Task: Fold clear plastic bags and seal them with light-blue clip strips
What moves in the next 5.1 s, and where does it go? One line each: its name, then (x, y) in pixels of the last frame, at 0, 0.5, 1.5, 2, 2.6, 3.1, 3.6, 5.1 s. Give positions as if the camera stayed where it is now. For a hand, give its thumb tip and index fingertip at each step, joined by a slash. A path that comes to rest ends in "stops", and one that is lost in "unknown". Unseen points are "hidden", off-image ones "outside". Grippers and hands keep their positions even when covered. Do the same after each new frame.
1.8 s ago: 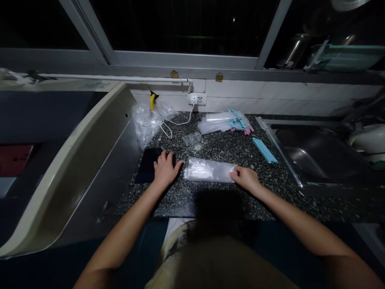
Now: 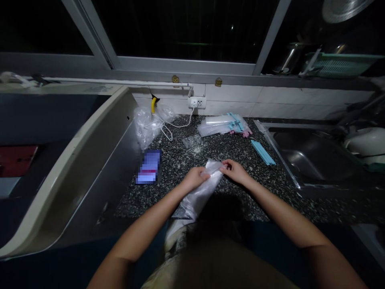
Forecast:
folded clear plastic bags: (202, 190) (205, 186) (203, 182) (203, 182) (205, 181) (203, 178) (202, 178) (196, 179)
light-blue clip strip: (266, 153) (266, 153) (266, 153) (266, 153) (266, 153) (266, 150) (269, 146) (200, 158)
left hand: (209, 176)/(207, 177) (208, 159)/(204, 155) (196, 153)/(197, 156) (203, 159)/(203, 160) (206, 163)/(205, 159) (203, 160)/(202, 158) (202, 160)/(201, 157) (196, 154)/(196, 156)
right hand: (220, 169)/(221, 165) (214, 158)/(214, 154) (209, 162)/(210, 164) (211, 161)/(211, 162) (233, 148)/(234, 147) (268, 152)/(269, 153) (268, 149)/(269, 151) (210, 164)/(211, 158)

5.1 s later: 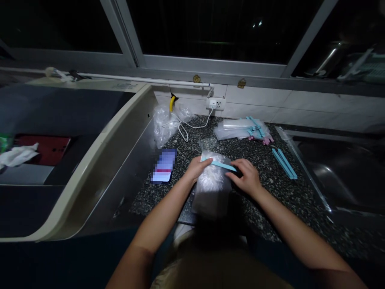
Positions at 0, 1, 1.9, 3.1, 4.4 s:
light-blue clip strip: (219, 164) (226, 164) (224, 165) (226, 155) (243, 154)
left hand: (215, 160)/(213, 160) (211, 154)/(211, 160) (213, 155)/(214, 163) (207, 152)/(209, 158) (200, 151)/(208, 152)
right hand: (228, 171)/(230, 165) (233, 171)/(236, 160) (232, 172)/(228, 167) (234, 158)/(230, 157) (250, 152)/(249, 149)

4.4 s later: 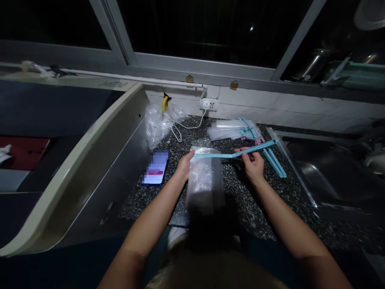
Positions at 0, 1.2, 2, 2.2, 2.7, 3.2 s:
light-blue clip strip: (235, 154) (242, 153) (234, 159) (233, 158) (219, 157) (209, 160)
left hand: (194, 152)/(201, 153) (203, 158)/(202, 153) (206, 157)/(207, 160) (205, 158)/(206, 161) (208, 161)/(207, 164) (211, 165)/(207, 164)
right hand: (243, 152)/(242, 149) (241, 153)/(241, 152) (231, 160)/(232, 158) (233, 160)/(231, 157) (229, 167)/(225, 159) (225, 167)/(220, 161)

